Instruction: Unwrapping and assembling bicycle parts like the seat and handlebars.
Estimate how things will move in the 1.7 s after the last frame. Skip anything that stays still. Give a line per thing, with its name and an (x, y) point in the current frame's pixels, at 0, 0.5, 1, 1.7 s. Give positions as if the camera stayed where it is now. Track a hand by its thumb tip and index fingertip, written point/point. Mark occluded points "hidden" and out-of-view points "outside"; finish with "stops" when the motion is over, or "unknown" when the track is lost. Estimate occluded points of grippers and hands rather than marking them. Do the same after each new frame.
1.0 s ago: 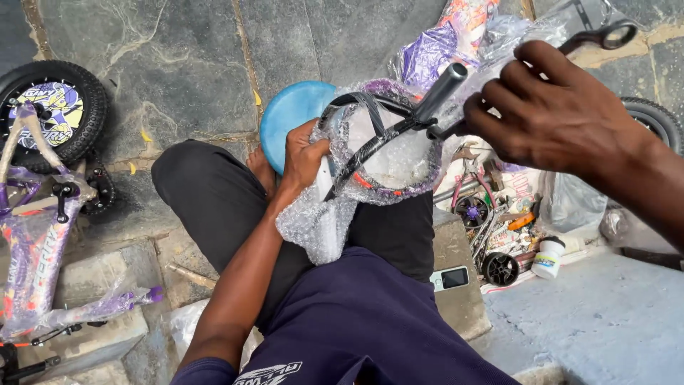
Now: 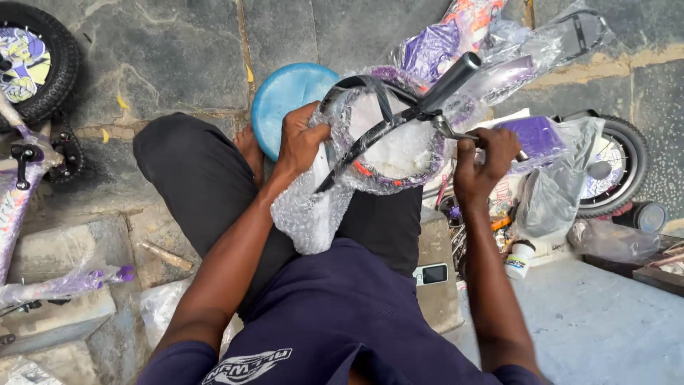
black ring spanner: (479, 140) (543, 72) (477, 147) (532, 101)
right hand: (475, 138)/(484, 138) (502, 118)/(504, 98) (469, 147)/(472, 148) (504, 129)/(491, 115)

